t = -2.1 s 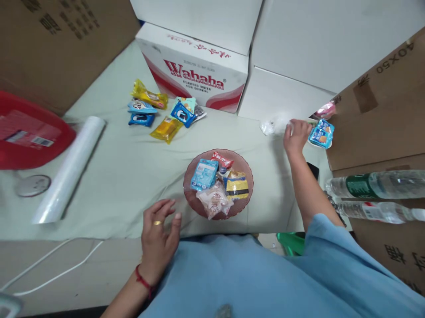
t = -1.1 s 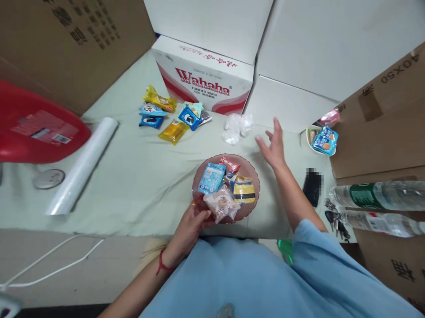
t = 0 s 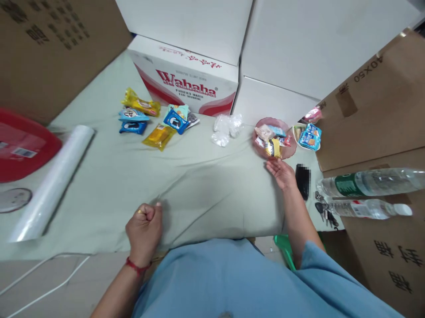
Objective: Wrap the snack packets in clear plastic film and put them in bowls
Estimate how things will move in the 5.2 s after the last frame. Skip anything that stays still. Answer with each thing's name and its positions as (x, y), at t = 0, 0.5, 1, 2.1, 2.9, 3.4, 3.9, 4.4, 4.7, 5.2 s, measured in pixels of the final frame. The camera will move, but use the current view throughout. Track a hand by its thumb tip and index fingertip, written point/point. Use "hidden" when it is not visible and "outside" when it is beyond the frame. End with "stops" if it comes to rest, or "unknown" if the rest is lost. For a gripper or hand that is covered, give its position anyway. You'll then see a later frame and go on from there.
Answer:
clear plastic film sheet: (220, 139) (220, 139) (218, 163) (198, 187) (204, 189) (205, 188) (188, 201) (190, 197) (192, 188) (208, 177)
left hand: (161, 204)/(152, 219) (178, 201)/(177, 195) (172, 199)/(171, 197) (188, 189)/(188, 185) (182, 189)/(181, 190) (169, 191)/(165, 193) (170, 201)/(164, 204) (150, 222)/(146, 221) (166, 220)/(180, 216) (191, 182)/(195, 169)
right hand: (275, 158)/(275, 161) (234, 152)/(233, 149) (224, 174)/(223, 177) (216, 187)/(221, 187) (225, 189)/(226, 188) (253, 185)/(251, 177) (214, 200)/(213, 192) (211, 158)/(220, 163) (216, 147)/(217, 144) (225, 211)/(218, 194)

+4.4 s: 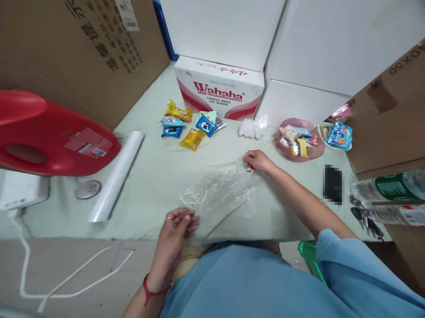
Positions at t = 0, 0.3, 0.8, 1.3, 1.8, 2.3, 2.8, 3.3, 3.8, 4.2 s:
clear plastic film sheet: (221, 193) (225, 184) (236, 175) (231, 179) (233, 184) stops
blue snack packet: (207, 125) (207, 125) (207, 125) (207, 125) (205, 125) (227, 147) stops
dark brown and white snack packet: (220, 124) (220, 124) (220, 124) (220, 124) (220, 124) (220, 124) (220, 123) (231, 182) stops
left hand: (189, 213)/(184, 213) (205, 211)/(217, 207) (220, 180)/(222, 167) (212, 179)/(211, 166) (216, 185)/(214, 170) (217, 185)/(214, 170) (217, 185)/(214, 171) (217, 185)/(215, 170) (216, 184)/(214, 170) (214, 184)/(211, 169)
right hand: (238, 157)/(246, 162) (243, 146)/(243, 144) (252, 210)/(246, 192) (263, 204)/(254, 199) (214, 129)/(216, 122) (229, 140)/(232, 143) (225, 125)/(226, 125) (243, 184)/(238, 185) (239, 174)/(238, 166) (237, 198)/(232, 179)

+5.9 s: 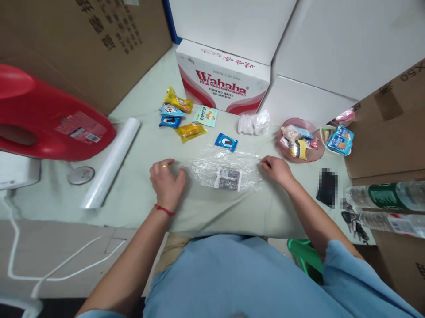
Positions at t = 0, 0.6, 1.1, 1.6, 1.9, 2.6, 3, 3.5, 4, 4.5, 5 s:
clear plastic film sheet: (224, 171) (223, 173) (223, 177) (239, 180) (241, 180) (211, 182) (216, 174) (233, 190) (322, 147) (305, 145) (307, 147)
dark brown and white snack packet: (228, 178) (229, 179) (227, 177) (231, 179) (232, 178) (211, 182) (216, 174) (233, 190) (322, 147) (305, 145) (307, 147)
left hand: (181, 168)/(176, 163) (221, 189)/(228, 180) (190, 170)/(183, 167) (227, 185)/(231, 178) (231, 194)/(239, 182) (214, 206)/(223, 193) (198, 202)/(202, 197) (233, 189)/(231, 186) (213, 195)/(215, 191) (212, 199)/(218, 193) (207, 200)/(208, 199)
right hand: (261, 165)/(259, 165) (226, 162)/(223, 161) (228, 189)/(216, 182) (233, 199)/(227, 192) (254, 182)/(255, 174) (214, 178)/(213, 178) (217, 183)/(215, 177) (239, 186)/(233, 185) (327, 143)/(322, 141) (314, 142)/(313, 137) (278, 127)/(275, 119)

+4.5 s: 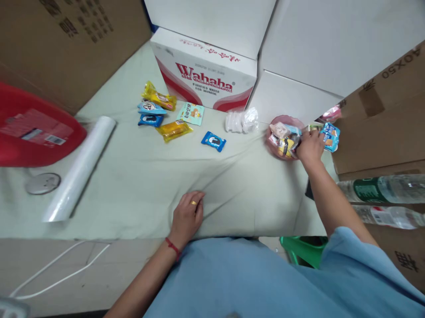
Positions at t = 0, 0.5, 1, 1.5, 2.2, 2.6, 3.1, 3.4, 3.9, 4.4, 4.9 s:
clear plastic film sheet: hidden hidden (252, 118) (254, 154) (232, 187) (234, 183) (240, 185) (241, 184) (235, 184) (224, 189) (224, 191)
left hand: (200, 202)/(206, 195) (195, 203)/(196, 201) (194, 201)/(195, 191) (208, 193)/(211, 188) (230, 186)/(225, 186) (224, 187)/(217, 188) (211, 186)/(202, 182) (238, 191)/(233, 183) (219, 175)/(216, 182) (207, 174)/(206, 181) (214, 177)/(210, 181)
right hand: (304, 140)/(303, 134) (268, 125)/(264, 117) (260, 122)/(258, 121) (258, 156)/(260, 163) (244, 181)/(240, 184) (246, 177)/(246, 177) (252, 177)/(255, 177) (250, 176)/(251, 175) (261, 175)/(259, 169) (240, 189)/(241, 188) (232, 187)/(229, 185)

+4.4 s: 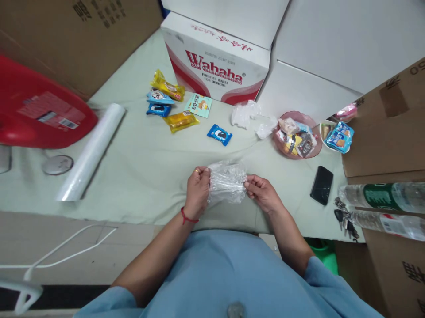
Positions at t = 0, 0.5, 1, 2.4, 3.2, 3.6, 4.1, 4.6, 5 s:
clear plastic film sheet: (227, 183) (226, 185) (221, 184) (224, 178) (219, 175) (225, 176) (219, 182) (224, 172) (225, 173)
left hand: (210, 167)/(210, 174) (218, 171)/(213, 175) (207, 164)/(206, 168) (188, 175)/(192, 172) (182, 188)/(182, 191) (201, 171)/(196, 176) (196, 228)/(186, 241) (213, 181)/(215, 167) (202, 178)/(205, 164)
right hand: (243, 184)/(243, 183) (235, 182)/(232, 179) (245, 189)/(238, 189) (252, 170)/(250, 159) (248, 155)/(251, 159) (258, 158)/(259, 161) (250, 159)/(251, 162) (264, 157)/(265, 151) (262, 181)/(263, 179)

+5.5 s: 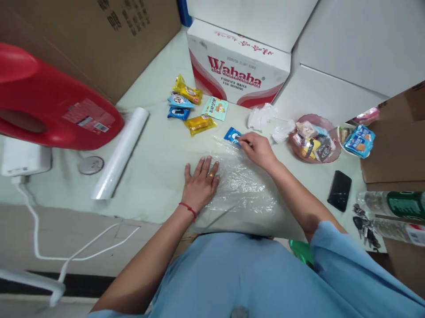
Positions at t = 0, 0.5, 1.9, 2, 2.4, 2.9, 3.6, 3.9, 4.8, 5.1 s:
clear plastic film sheet: (242, 179) (242, 179) (242, 179) (242, 179) (237, 174) (237, 170) (229, 173) (234, 179) (249, 178) (247, 176)
yellow snack packet: (201, 125) (209, 123) (237, 178) (237, 178) (237, 178) (237, 178) (231, 175) (236, 177) stops
left hand: (217, 177)/(219, 162) (217, 177)/(219, 162) (189, 205)/(210, 189) (191, 207)/(209, 194) (202, 178)/(205, 178) (191, 192)/(193, 184) (227, 186)/(233, 184) (197, 176)/(204, 172) (245, 189)/(247, 176) (237, 190)/(247, 176)
right hand: (240, 141)/(236, 142) (209, 129)/(209, 119) (261, 212)/(257, 193) (262, 218)/(258, 200) (268, 190)/(267, 191) (271, 155)/(268, 152) (237, 180)/(226, 175) (238, 187)/(226, 185) (256, 188)/(252, 184) (260, 176)/(261, 177)

